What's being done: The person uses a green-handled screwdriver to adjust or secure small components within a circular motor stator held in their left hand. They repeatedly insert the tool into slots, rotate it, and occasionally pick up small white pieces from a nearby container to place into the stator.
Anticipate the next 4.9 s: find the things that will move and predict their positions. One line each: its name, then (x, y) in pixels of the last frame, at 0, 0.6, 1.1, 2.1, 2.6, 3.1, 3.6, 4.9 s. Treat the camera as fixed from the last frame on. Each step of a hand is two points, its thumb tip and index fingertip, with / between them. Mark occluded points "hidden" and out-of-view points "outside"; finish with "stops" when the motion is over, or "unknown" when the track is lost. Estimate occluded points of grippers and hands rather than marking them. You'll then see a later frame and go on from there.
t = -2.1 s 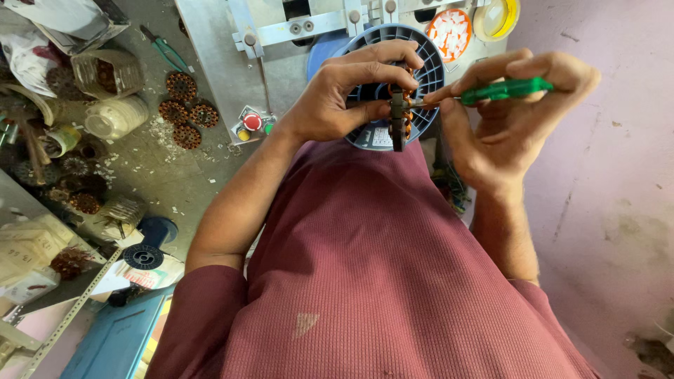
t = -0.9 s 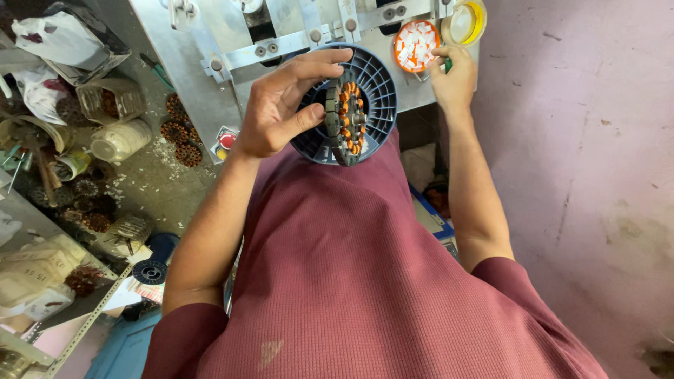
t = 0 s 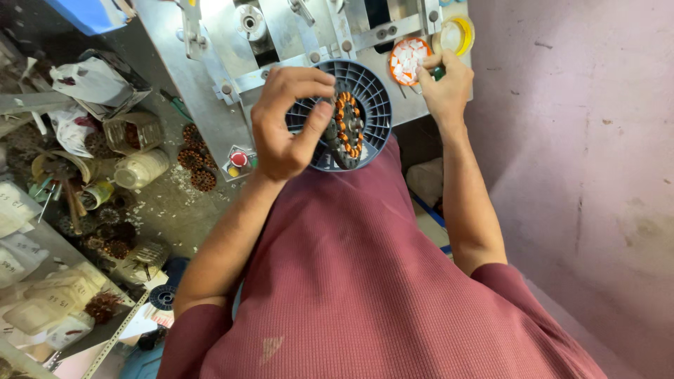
green-handled screwdriver: (438, 73) (403, 180) (384, 177) (374, 172) (366, 156) (388, 123) (380, 132) (374, 182)
copper-wound motor stator: (345, 124) (337, 117) (337, 117) (330, 138) (328, 143) (327, 145) (328, 141) (336, 140)
small white insulation piece: hidden (360, 149) (352, 145) (338, 139) (334, 134) hidden hidden hidden
left hand: (324, 102)/(326, 92) (352, 153)/(349, 144) (341, 166)/(340, 161) (333, 146)/(335, 118) (329, 141)/(333, 117) (330, 153)/(332, 118) (331, 145)/(329, 109) (334, 143)/(336, 112)
right hand: (418, 62)/(426, 61) (366, 146)/(369, 146) (358, 159)/(357, 156) (346, 144)/(346, 141) (341, 147)/(337, 139) (353, 142)/(354, 128) (355, 145)/(355, 123) (362, 164)/(393, 195)

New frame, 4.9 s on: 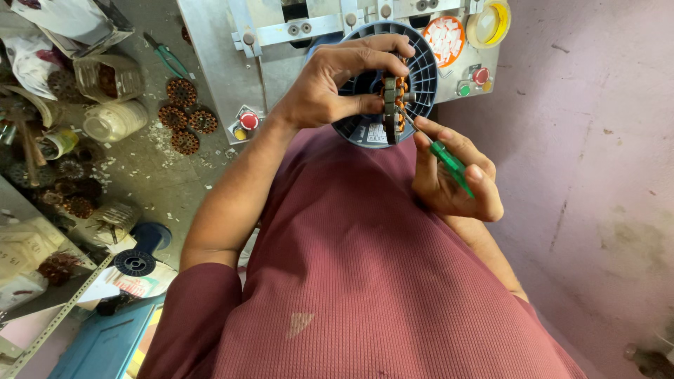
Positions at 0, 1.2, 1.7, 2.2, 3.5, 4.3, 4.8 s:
green-handled screwdriver: (440, 154) (428, 118) (471, 47) hidden (465, 156) (442, 148) (434, 138)
copper-wound motor stator: (394, 105) (395, 100) (398, 88) (400, 85) (408, 81) (393, 109) (393, 110)
small white insulation piece: hidden hidden hidden hidden (426, 125) (405, 111) (431, 97)
left hand: (386, 110)/(401, 72) (390, 110)/(405, 79) (380, 100)/(403, 71) (378, 99)/(399, 67) (398, 146)/(427, 139) (388, 118)/(404, 87) (389, 109)/(401, 88)
right hand: (421, 135)/(471, 167) (407, 111)/(445, 111) (461, 37)/(461, 32) (451, 48)/(452, 40) (428, 135)/(439, 130) (408, 115)/(417, 111) (405, 116)/(408, 114)

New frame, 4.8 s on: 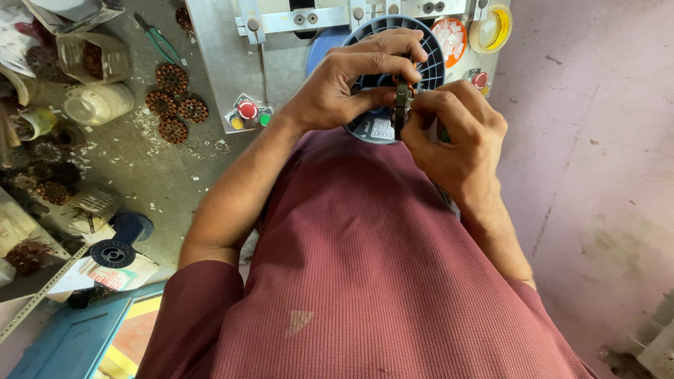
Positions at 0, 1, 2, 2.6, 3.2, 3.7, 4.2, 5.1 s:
copper-wound motor stator: (402, 103) (408, 84) (406, 79) stops
small white insulation piece: (441, 93) (481, 74) hidden hidden hidden hidden hidden hidden
left hand: (399, 101)/(414, 80) (395, 69)/(418, 39) (475, 41)/(459, 19) (465, 81)/(454, 65) (515, 92)/(518, 64) outside outside (532, 66)/(527, 53)
right hand: (415, 109)/(420, 107) (480, 89)/(492, 82) unknown

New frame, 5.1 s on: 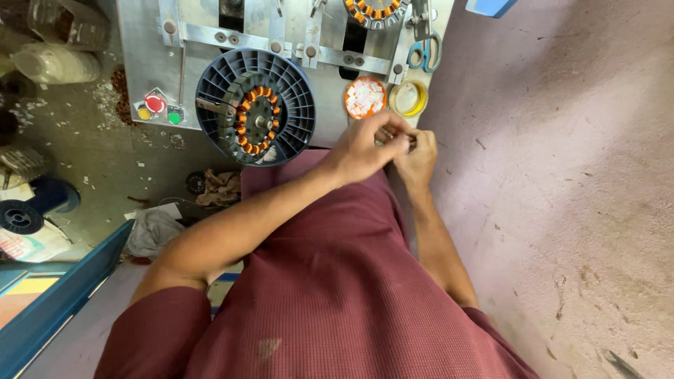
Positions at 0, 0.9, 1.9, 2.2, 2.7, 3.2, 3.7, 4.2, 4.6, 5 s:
green-handled screwdriver: hidden (310, 204) (234, 176) (227, 175) (210, 165) (233, 133) (243, 119) (296, 131) (257, 147) (260, 150)
copper-wound motor stator: (253, 119) (253, 119) (244, 125) (251, 134) (250, 133) (247, 130) (256, 130) (256, 127) (249, 127) (245, 126)
small white insulation piece: hidden (271, 181) (209, 129) (208, 129) (192, 121) hidden hidden hidden hidden hidden
left hand: (400, 138)/(401, 125) (259, 182)/(259, 172) (189, 124)/(195, 89) (204, 134)/(201, 107) (196, 122)/(195, 102) (184, 126)/(181, 93) (185, 122)/(181, 89) (182, 119)/(189, 90) (184, 118)/(189, 91) (178, 123)/(189, 82)
right hand: (394, 136)/(404, 129) (281, 183)/(288, 177) (216, 135)/(214, 131) (214, 133)/(210, 133) (202, 127)/(190, 124) (205, 125)/(203, 114) (211, 125)/(220, 108) (296, 130)/(331, 125) (239, 137)/(294, 144) (246, 142)/(292, 149)

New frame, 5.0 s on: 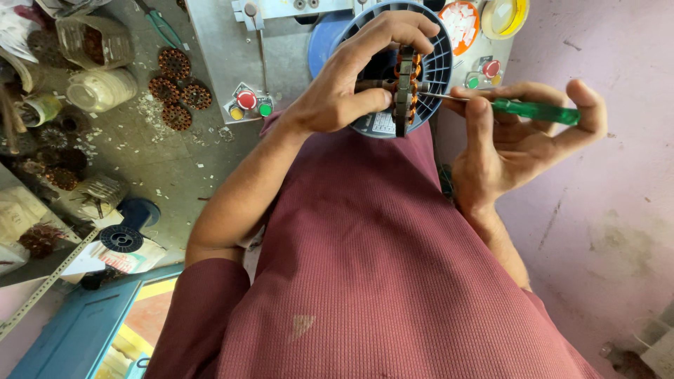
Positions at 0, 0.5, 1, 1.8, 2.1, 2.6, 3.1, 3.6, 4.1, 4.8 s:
green-handled screwdriver: (503, 106) (452, 157) (467, 107) (525, 164) (562, 222) (570, 75) (517, 90) (507, 40) (556, 50) (519, 155)
copper-wound motor stator: (406, 89) (409, 88) (406, 93) (407, 94) (410, 89) (427, 68) stops
small white insulation piece: hidden hidden hidden hidden hidden hidden hidden (495, 33) (530, 32) (475, 133)
left hand: (394, 101)/(418, 50) (400, 125)/(422, 61) (400, 100)/(421, 63) (401, 96)/(424, 64) (401, 94)/(428, 59) (375, 93)/(381, 81) (326, 237)/(323, 250) (326, 252)/(318, 260) (349, 114)/(339, 102) (464, 137)/(473, 135)
right hand: (476, 102)/(567, 95) (437, 134)/(480, 179) (446, 103)/(514, 111) (482, 160)/(533, 153) (528, 223)/(582, 200) (554, 78)/(552, 66) (497, 39)/(506, 25) (494, 40)/(503, 29) (528, 40)/(535, 39) (473, 134)/(491, 128)

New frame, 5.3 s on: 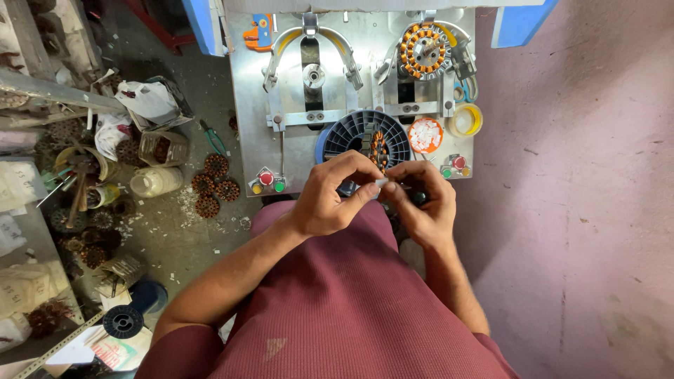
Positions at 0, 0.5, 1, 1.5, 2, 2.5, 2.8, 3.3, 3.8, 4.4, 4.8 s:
green-handled screwdriver: (417, 197) (414, 192) (404, 184) (399, 185) (383, 181) (401, 158) (402, 147) (408, 146) (421, 165) (401, 193) (401, 176)
copper-wound motor stator: (375, 147) (375, 147) (372, 160) (375, 168) (373, 166) (371, 166) (376, 164) (379, 158) (373, 165) stops
small white insulation piece: (381, 182) (375, 175) (372, 161) (370, 160) (362, 157) hidden hidden hidden hidden hidden hidden
left hand: (377, 185)/(375, 179) (370, 176)/(369, 166) (352, 162)/(369, 128) (360, 170)/(369, 141) (358, 160)/(368, 138) (352, 164)/(362, 133) (351, 165)/(363, 132) (351, 160)/(364, 121) (352, 161)/(368, 136) (364, 168)/(374, 137) (364, 171)/(374, 141)
right hand: (389, 185)/(394, 176) (379, 178)/(387, 170) (375, 165)/(380, 159) (373, 164)/(379, 158) (367, 161)/(364, 156) (368, 164)/(369, 150) (369, 161)/(373, 149) (395, 150)/(411, 119) (408, 163)/(462, 150) (388, 183)/(422, 194) (385, 169)/(411, 173)

